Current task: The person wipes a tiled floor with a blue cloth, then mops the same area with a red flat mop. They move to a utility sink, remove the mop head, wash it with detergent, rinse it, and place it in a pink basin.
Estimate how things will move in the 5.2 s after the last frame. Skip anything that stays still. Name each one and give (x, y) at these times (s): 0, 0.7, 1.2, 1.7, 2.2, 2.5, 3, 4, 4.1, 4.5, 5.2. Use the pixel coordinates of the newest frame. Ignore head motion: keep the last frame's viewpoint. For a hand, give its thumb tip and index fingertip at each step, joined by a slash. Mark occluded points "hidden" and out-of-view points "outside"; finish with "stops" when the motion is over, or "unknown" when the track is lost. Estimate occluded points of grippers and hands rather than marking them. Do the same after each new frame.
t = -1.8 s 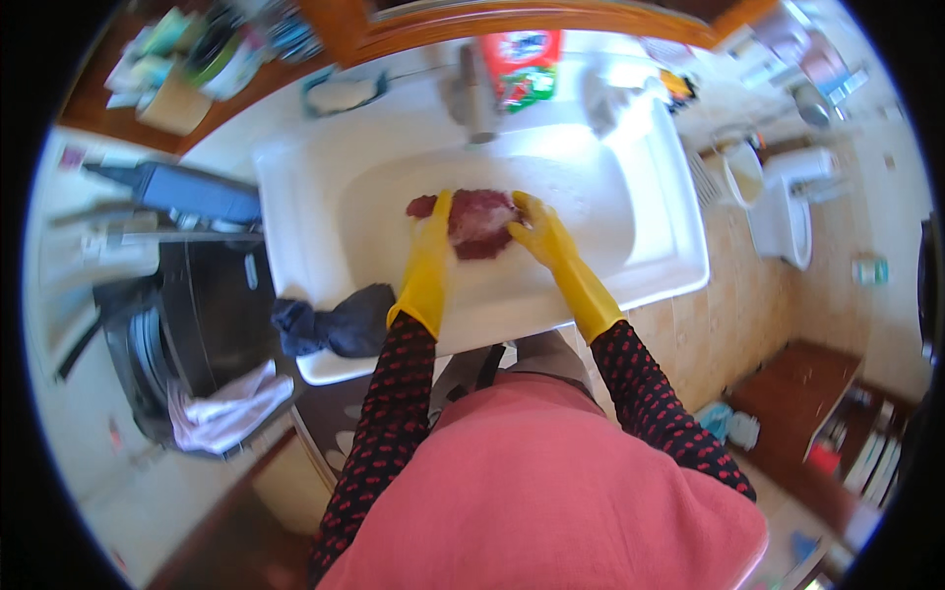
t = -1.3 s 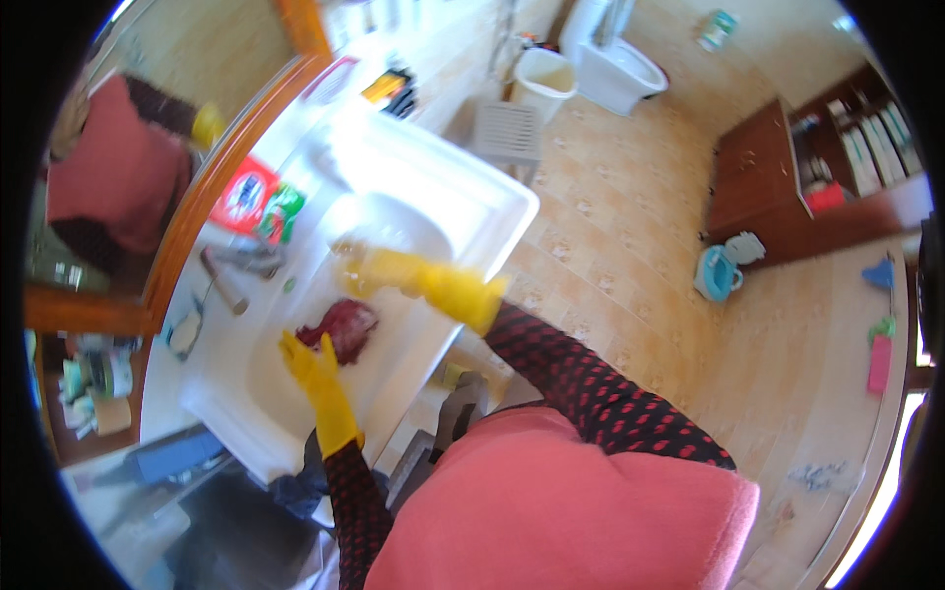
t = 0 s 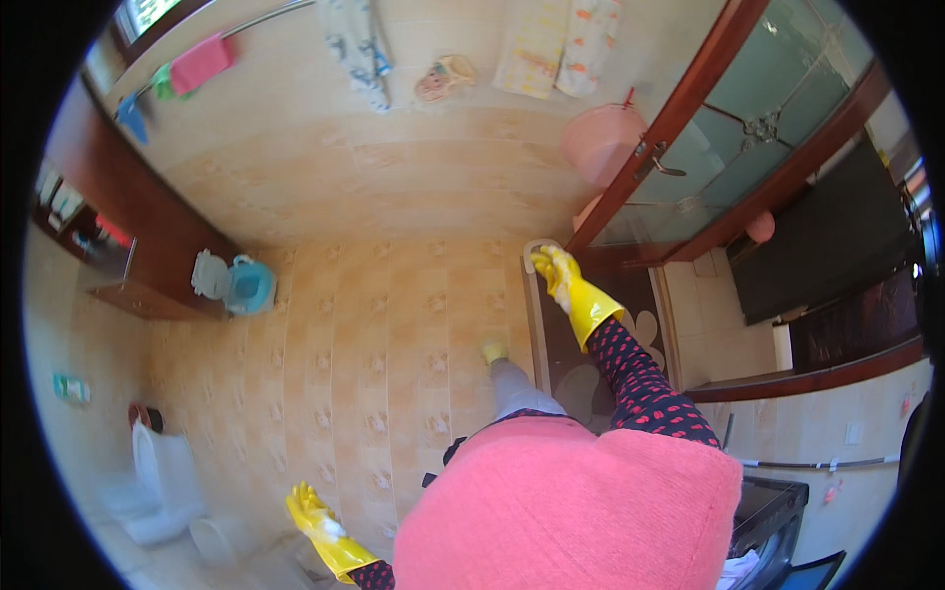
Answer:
pink plastic basin: (602, 143) (599, 144) (598, 142) (598, 146) (508, 176) (427, 237) (463, 451) outside outside outside outside
left hand: (288, 500)/(293, 488) (374, 328)/(382, 329) (384, 286)/(392, 287) (387, 326)/(397, 329) (416, 324)/(416, 330) (414, 309)/(404, 322) (428, 447)/(431, 447) outside outside outside outside
right hand: (548, 246)/(542, 248) (619, 116)/(619, 116) (630, 109)/(627, 109) (630, 112)/(622, 111) (519, 179)/(516, 189) (469, 262)/(468, 276) (445, 467)/(447, 466) outside outside outside outside

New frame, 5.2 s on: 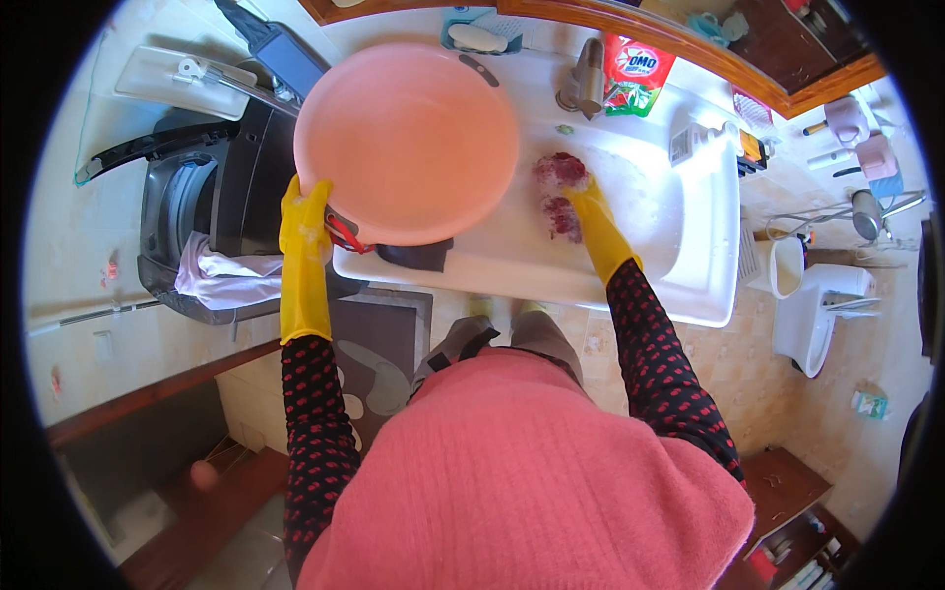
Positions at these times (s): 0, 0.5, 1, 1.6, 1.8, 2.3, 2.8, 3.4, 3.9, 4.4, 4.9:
dark red mop head cloth: (560, 192) (630, 190) (601, 184) (495, 164) (478, 151) (412, 105) (496, 176) (527, 170) (510, 160) (524, 161) (539, 165)
pink plastic basin: (406, 145) (427, 152) (417, 144) (293, 174) (296, 166) (410, 141) (521, 180) (508, 171) stops
left hand: (324, 177)/(319, 172) (368, 174)/(341, 154) (373, 188)/(335, 178) (253, 244)/(223, 246) (264, 224)/(234, 223) (331, 181)/(328, 174) (440, 181)/(437, 170) (435, 147)/(415, 127) (527, 169)/(538, 160) (512, 156)/(539, 165) (505, 144)/(524, 128)
right hand: (567, 186)/(580, 164) (626, 178)/(645, 167) (592, 183)/(613, 162) (477, 176)/(494, 153) (461, 169)/(475, 146) (427, 100)/(428, 71) (535, 194)/(534, 165) (556, 167)/(551, 154) (548, 143)/(550, 135) (552, 128)/(538, 98) (543, 165)/(552, 164)

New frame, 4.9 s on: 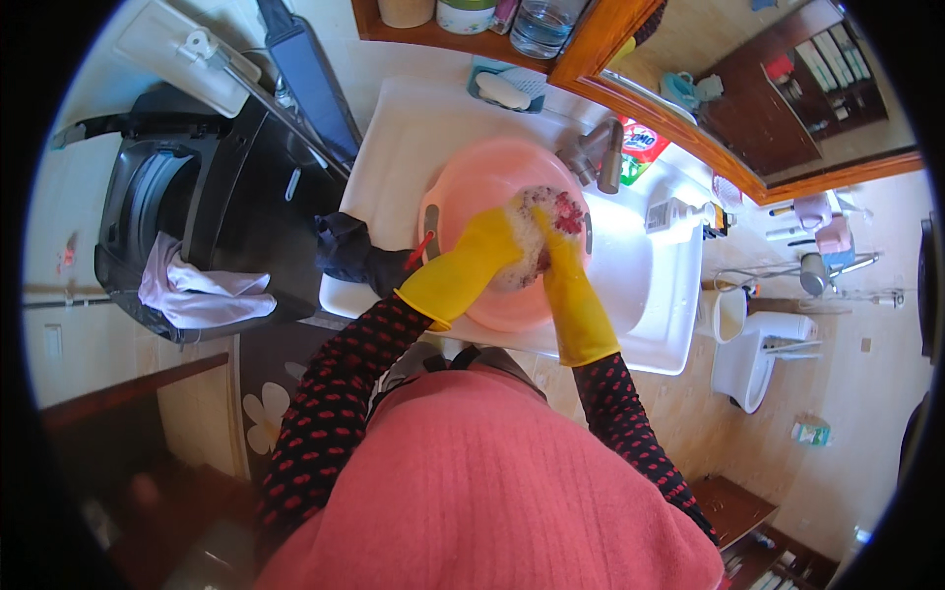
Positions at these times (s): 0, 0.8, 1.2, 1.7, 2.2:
dark red mop head cloth: (537, 229) (539, 239) (571, 249) (542, 214) (497, 195)
left hand: (521, 212)/(533, 193) (517, 227)/(511, 208) (597, 270)/(606, 253) (592, 282)/(603, 278) (551, 280)/(568, 279)
right hand: (535, 225)/(540, 223) (545, 248)/(544, 228) (575, 233)/(545, 212) (538, 220)/(516, 209) (491, 219)/(484, 215)

